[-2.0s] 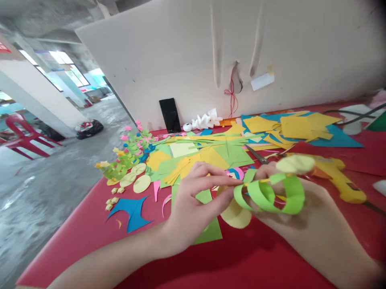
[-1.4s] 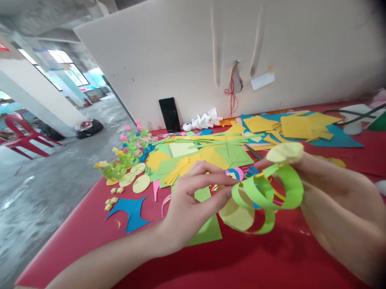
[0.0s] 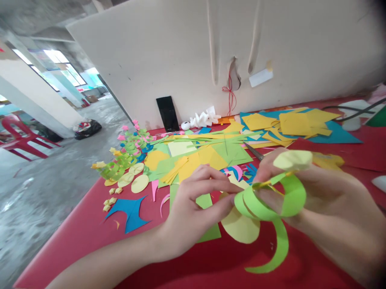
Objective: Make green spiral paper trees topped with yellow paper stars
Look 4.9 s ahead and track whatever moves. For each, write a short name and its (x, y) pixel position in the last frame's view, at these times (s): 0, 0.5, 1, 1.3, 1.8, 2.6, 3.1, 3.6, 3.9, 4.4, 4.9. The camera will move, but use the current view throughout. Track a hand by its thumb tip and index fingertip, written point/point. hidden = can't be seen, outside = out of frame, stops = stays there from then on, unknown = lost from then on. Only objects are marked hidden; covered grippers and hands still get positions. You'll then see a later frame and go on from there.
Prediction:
green spiral paper tree with yellow star: (267, 198) (265, 197) (257, 182) (256, 185) (254, 177) (254, 170) (252, 173) (249, 174) (247, 175) (221, 206) (222, 208)
left hand: (237, 196)/(247, 197) (237, 197)/(248, 198) (226, 185)/(237, 186) (224, 179)/(234, 178) (225, 179)/(227, 177) (224, 173)/(235, 167) (223, 174)/(232, 170) (223, 174)/(225, 166) (223, 173)/(223, 165) (200, 168)/(206, 167) (197, 227)/(212, 232)
right hand: (252, 178)/(255, 169) (258, 191)/(255, 183) (274, 173)/(264, 155) (283, 172)/(281, 155) (263, 182)/(273, 173) (271, 150)/(271, 151) (265, 157)/(267, 153) (265, 160)/(263, 150) (262, 162)/(258, 153) (229, 202)/(229, 205) (230, 209)/(227, 199)

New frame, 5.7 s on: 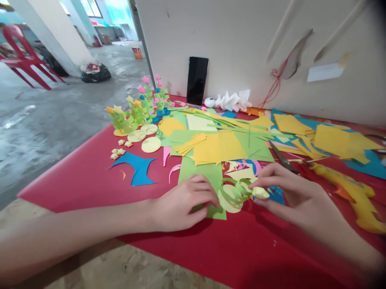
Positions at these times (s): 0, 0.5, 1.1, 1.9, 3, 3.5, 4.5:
green spiral paper tree with yellow star: (238, 194) (255, 196) (182, 148) (95, 140) stops
left hand: (207, 204)/(221, 212) (206, 195)/(213, 194) (102, 150)/(107, 152) (71, 140)/(79, 137) (77, 147)/(79, 145) (167, 175)/(171, 179) (212, 172)/(219, 170)
right hand: (253, 200)/(251, 191) (282, 199)/(279, 194) (195, 136)/(200, 139) (79, 129)/(89, 127) (152, 155)/(160, 161) (235, 189)/(240, 202) (234, 206)/(226, 207)

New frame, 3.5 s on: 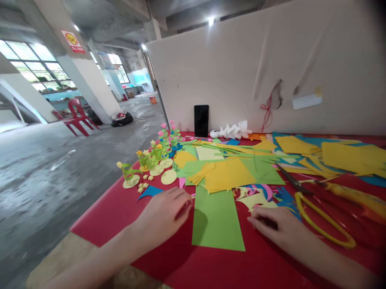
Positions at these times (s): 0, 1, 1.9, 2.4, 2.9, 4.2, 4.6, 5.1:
yellow paper strip: hidden hidden (205, 168) (205, 168) (208, 174) (254, 251) (244, 185) (260, 175)
left hand: (186, 204)/(189, 207) (225, 199)/(231, 197) (202, 170)/(205, 168) (201, 174)/(199, 170) (218, 179)/(215, 181) (253, 233)/(248, 236) (238, 183)/(237, 185) (255, 181)/(251, 175)
right hand: (249, 216)/(258, 230) (254, 236)/(246, 237) unknown

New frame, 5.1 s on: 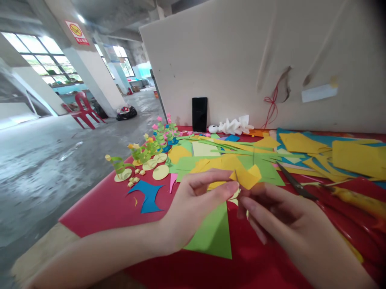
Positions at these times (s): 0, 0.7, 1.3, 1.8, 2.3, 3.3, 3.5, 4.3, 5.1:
yellow paper strip: (249, 177) (276, 191) (271, 200) (275, 232) (267, 209) (280, 224) (282, 229) (273, 211) (269, 211)
thin metal rod: (238, 183) (240, 187) (234, 195) (236, 184) (238, 186) (247, 204) (251, 206) (246, 191) (245, 191)
left hand: (239, 184)/(236, 176) (239, 183)/(240, 183) (232, 173)/(237, 180) (237, 180)/(239, 188) (241, 187)/(244, 194) (242, 195)/(257, 202) (235, 177)/(243, 180) (248, 201)/(254, 197) (244, 201)/(255, 202)
right hand: (238, 198)/(239, 207) (242, 200)/(239, 219) (259, 163)/(245, 178) unknown

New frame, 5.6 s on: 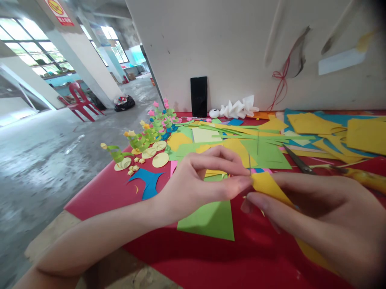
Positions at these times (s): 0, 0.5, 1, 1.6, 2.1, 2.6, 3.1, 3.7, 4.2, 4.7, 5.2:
thin metal rod: (250, 172) (254, 174) (249, 173) (248, 172) (252, 172) (251, 173) (254, 173) (256, 175) (257, 176) (252, 173) (255, 173)
left hand: (252, 184)/(263, 182) (252, 186)/(270, 185) (250, 185)/(262, 186) (248, 181)/(255, 186) (255, 184)/(255, 189) (257, 188)/(250, 191) (250, 183)/(262, 181) (253, 188)/(266, 186) (255, 193)/(261, 191) (252, 186)/(256, 188) (255, 187)/(260, 187)
right hand: (245, 192)/(259, 220) (248, 207)/(269, 229) (241, 204)/(254, 218) (237, 203)/(247, 207) (241, 195)/(246, 210) (244, 197)/(247, 209) (246, 193)/(255, 215) (248, 199)/(251, 204) (250, 200)/(258, 213) (251, 197)/(248, 204) (250, 197)/(251, 199)

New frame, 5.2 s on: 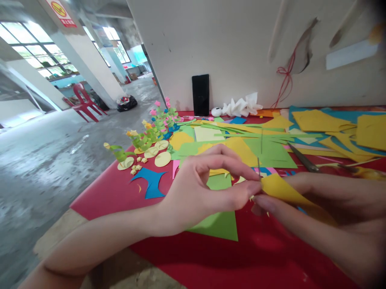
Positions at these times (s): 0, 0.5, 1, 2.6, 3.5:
yellow paper strip: (293, 197) (287, 195) (287, 194) (285, 194) (289, 195)
left hand: (260, 188)/(265, 188) (258, 188)/(263, 190) (256, 188)/(258, 189) (256, 188)/(261, 190) (259, 190)/(264, 192)

